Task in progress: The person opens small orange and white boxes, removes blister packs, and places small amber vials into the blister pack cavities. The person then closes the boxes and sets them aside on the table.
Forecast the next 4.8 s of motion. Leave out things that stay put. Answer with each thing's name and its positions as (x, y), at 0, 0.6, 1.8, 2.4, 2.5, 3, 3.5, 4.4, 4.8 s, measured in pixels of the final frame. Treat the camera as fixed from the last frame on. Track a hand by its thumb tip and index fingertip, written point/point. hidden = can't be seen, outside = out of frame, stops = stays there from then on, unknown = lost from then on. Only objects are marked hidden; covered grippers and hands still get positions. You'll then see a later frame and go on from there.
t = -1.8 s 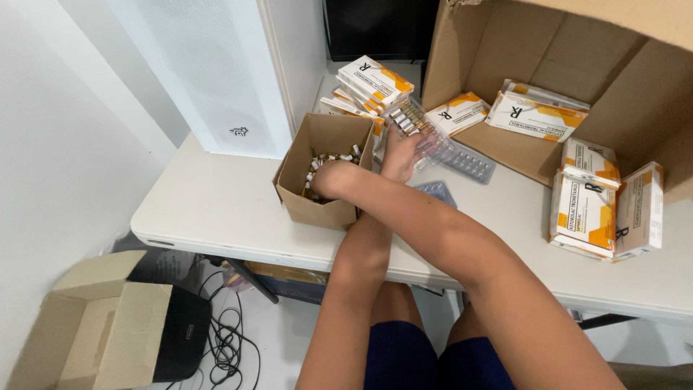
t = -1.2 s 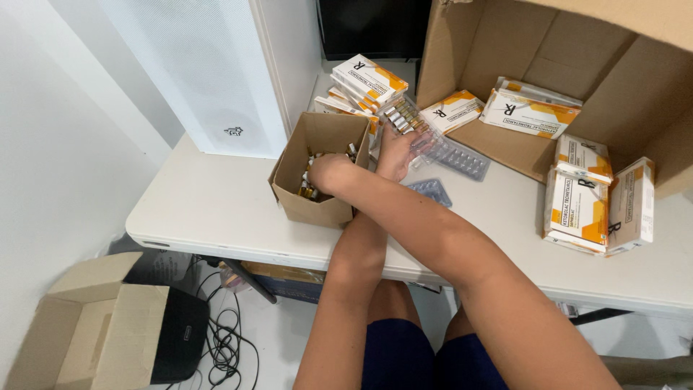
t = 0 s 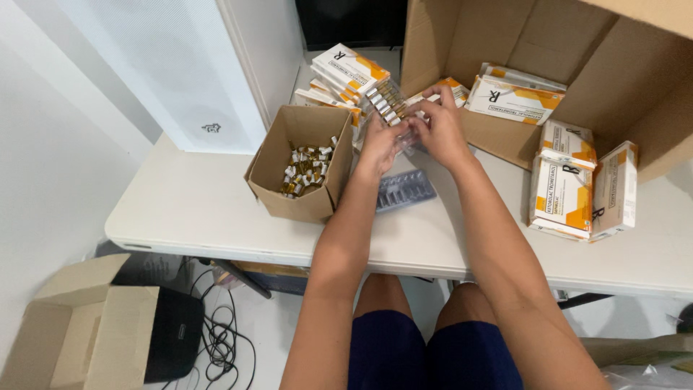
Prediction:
right hand: (414, 119)/(411, 110) (296, 191)/(297, 192) (419, 130)/(411, 123) (310, 177)/(303, 168) (302, 195)/(303, 180) (303, 191)/(304, 191) (300, 196)/(304, 195) (412, 116)/(413, 111) (421, 128)/(424, 113)

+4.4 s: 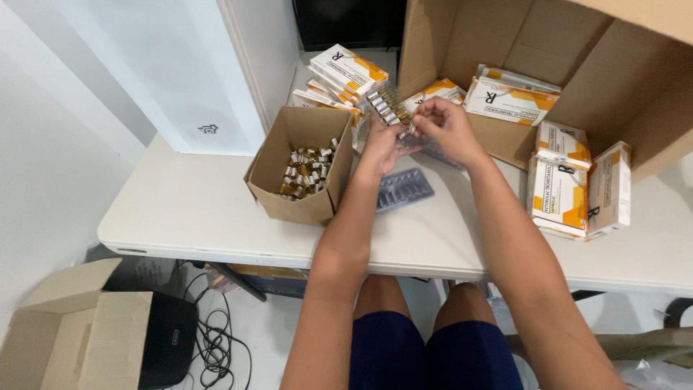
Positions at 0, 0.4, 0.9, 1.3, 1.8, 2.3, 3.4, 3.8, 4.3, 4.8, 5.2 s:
clear blister tray with amber vials: (390, 110) (398, 110) (390, 118) (382, 117) (390, 109) (398, 101) (423, 105) (444, 118) (463, 146) (464, 142) (508, 150)
orange and white medicine box: (509, 102) (509, 102) (509, 102) (509, 102) (509, 102) (509, 102) (509, 102) (509, 102) (517, 105) (469, 84) (428, 108)
small amber vial: hidden hidden hidden hidden (338, 122) (419, 123) (421, 132) hidden hidden hidden hidden
left hand: (406, 124)/(386, 103) (412, 126)/(388, 103) (415, 125)/(391, 104) (414, 130)/(393, 104) (412, 115)/(405, 105) (407, 122)/(381, 98) (412, 131)/(390, 103) (408, 119)/(406, 120) (427, 145)/(419, 138) (429, 146)/(399, 113) (452, 134)/(415, 76)
right hand: (413, 118)/(415, 113) (421, 130)/(425, 116) (322, 157)/(317, 143) (299, 190)/(302, 191) (341, 129)/(334, 118) (437, 111)/(434, 111) (430, 132)/(433, 118) (462, 119)/(467, 114) (510, 128)/(521, 82) (486, 108)/(490, 97) (437, 137)/(445, 110)

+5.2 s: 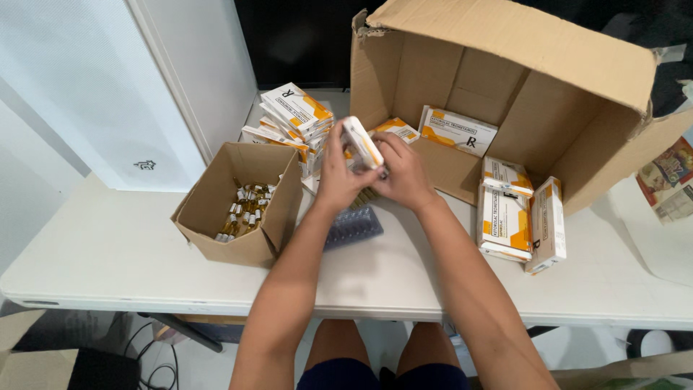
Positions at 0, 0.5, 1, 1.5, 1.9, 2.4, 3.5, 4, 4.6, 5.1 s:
orange and white medicine box: (363, 144) (369, 174) (341, 144) (337, 150) (339, 156) (345, 151) (322, 157) (324, 156) (362, 184) (358, 187)
folded white paper leaflet: hidden hidden hidden hidden hidden hidden hidden hidden (432, 120) (401, 130)
left hand: (382, 169)/(344, 116) (358, 152)/(359, 132) (362, 160)/(320, 116) (348, 154)/(345, 133) (361, 162)/(371, 140) (374, 171)/(384, 137) (313, 133)/(319, 124) (303, 131)/(320, 130) (366, 167)/(370, 129) (364, 165)/(377, 134)
right hand: (369, 172)/(373, 147) (390, 138)/(384, 131) (359, 169)/(358, 161) (365, 173)/(364, 158) (371, 172)/(367, 162) (375, 163)/(371, 159) (346, 192)/(337, 175) (358, 189)/(361, 184) (458, 115)/(458, 120) (421, 126)/(422, 133)

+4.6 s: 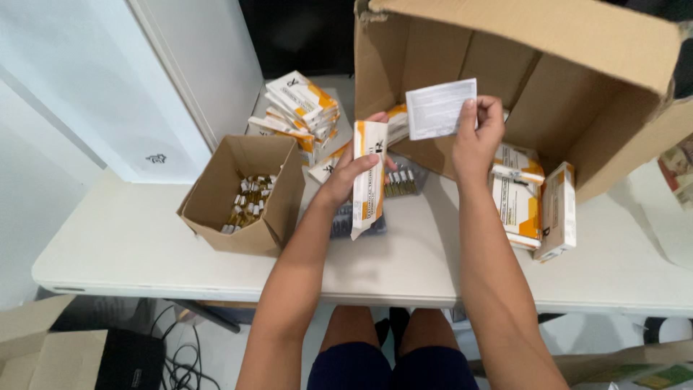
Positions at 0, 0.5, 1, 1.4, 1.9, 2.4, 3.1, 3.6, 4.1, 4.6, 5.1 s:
clear blister tray with amber vials: (398, 182) (398, 182) (398, 182) (398, 182) (398, 182) (398, 182) (361, 198) (366, 198) (426, 135) (441, 137) (450, 127)
orange and white medicine box: (369, 175) (365, 180) (363, 180) (361, 183) (363, 201) (350, 163) (338, 148) (370, 142) (356, 164) (355, 169) (354, 155)
folded white paper leaflet: (441, 108) (407, 120) (409, 124) (410, 134) (421, 182) (436, 146) (375, 198) (393, 208) (429, 152) (423, 144) (422, 132)
left hand: (371, 159)/(376, 120) (369, 158)/(383, 125) (362, 160)/(384, 123) (369, 172)/(387, 132) (388, 202)/(408, 161) (346, 138)/(346, 104) (301, 121)/(298, 121) (349, 132)/(332, 141) (357, 174)/(337, 160) (373, 195)/(373, 146) (369, 181)/(385, 152)
right hand: (469, 103)/(469, 108) (428, 116)/(429, 123) (423, 123)/(440, 116) (413, 128)/(440, 92) (405, 159)/(407, 157) (456, 115)/(459, 123) (385, 211)/(374, 187) (386, 215)/(385, 186) (432, 144)/(428, 138) (430, 139)/(430, 133) (432, 127)/(444, 116)

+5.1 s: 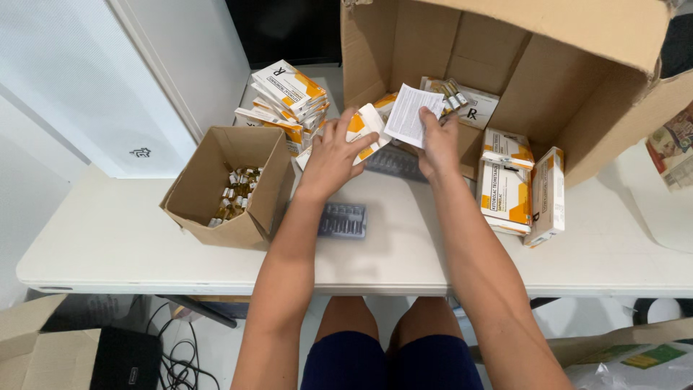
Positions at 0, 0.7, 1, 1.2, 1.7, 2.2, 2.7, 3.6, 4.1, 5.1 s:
clear blister tray with amber vials: (440, 108) (424, 123) (433, 113) (436, 110) (434, 106) (429, 107) (414, 106) (414, 122) (416, 118) (412, 116)
orange and white medicine box: (344, 141) (346, 148) (347, 150) (346, 150) (348, 148) (348, 148) (348, 148) (344, 156) stops
folded white paper leaflet: (414, 116) (408, 115) (411, 110) (411, 111) (404, 113) (401, 114) (389, 108) (405, 128) (404, 118) (401, 124)
left hand: (361, 168)/(376, 137) (370, 167)/(392, 155) (375, 176)/(397, 160) (376, 173)/(399, 158) (379, 172)/(397, 147) (383, 175)/(396, 137) (372, 171)/(383, 127) (365, 180)/(373, 123) (372, 179)/(375, 126) (367, 175)/(361, 116)
right hand: (424, 111)/(435, 100) (420, 110)/(431, 103) (420, 109)/(449, 100) (417, 110)/(447, 102) (403, 115)/(408, 107) (406, 114)/(405, 113) (396, 132)/(400, 122) (412, 116)/(422, 106) (417, 109)/(424, 107) (400, 130)/(421, 101)

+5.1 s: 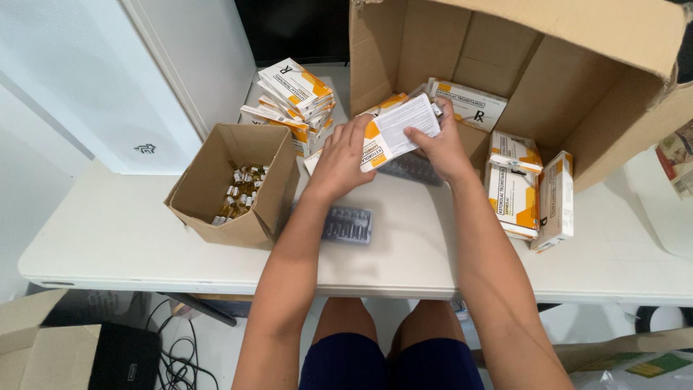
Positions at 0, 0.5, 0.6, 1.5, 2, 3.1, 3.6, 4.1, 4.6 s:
clear blister tray with amber vials: (420, 117) (407, 121) hidden hidden hidden hidden hidden hidden hidden
orange and white medicine box: (349, 153) (346, 151) (347, 148) (346, 144) (347, 145) (358, 132) (353, 136) (341, 145) (342, 164)
folded white paper leaflet: (407, 125) (390, 124) (392, 125) (385, 131) hidden hidden hidden hidden hidden
left hand: (372, 176)/(368, 116) (370, 170)/(361, 111) (370, 170)/(362, 111) (360, 165)/(373, 111) (365, 168)/(370, 109) (383, 159)/(352, 93) (383, 158)/(353, 91) (373, 163)/(368, 102) (375, 178)/(365, 144)
right hand: (407, 130)/(428, 102) (398, 121)/(401, 111) (389, 129)/(386, 126) (386, 137)/(390, 132) (383, 137)/(387, 133) (395, 126)/(393, 110) (386, 129)/(388, 126) (381, 136)/(388, 136) (382, 156)/(385, 150)

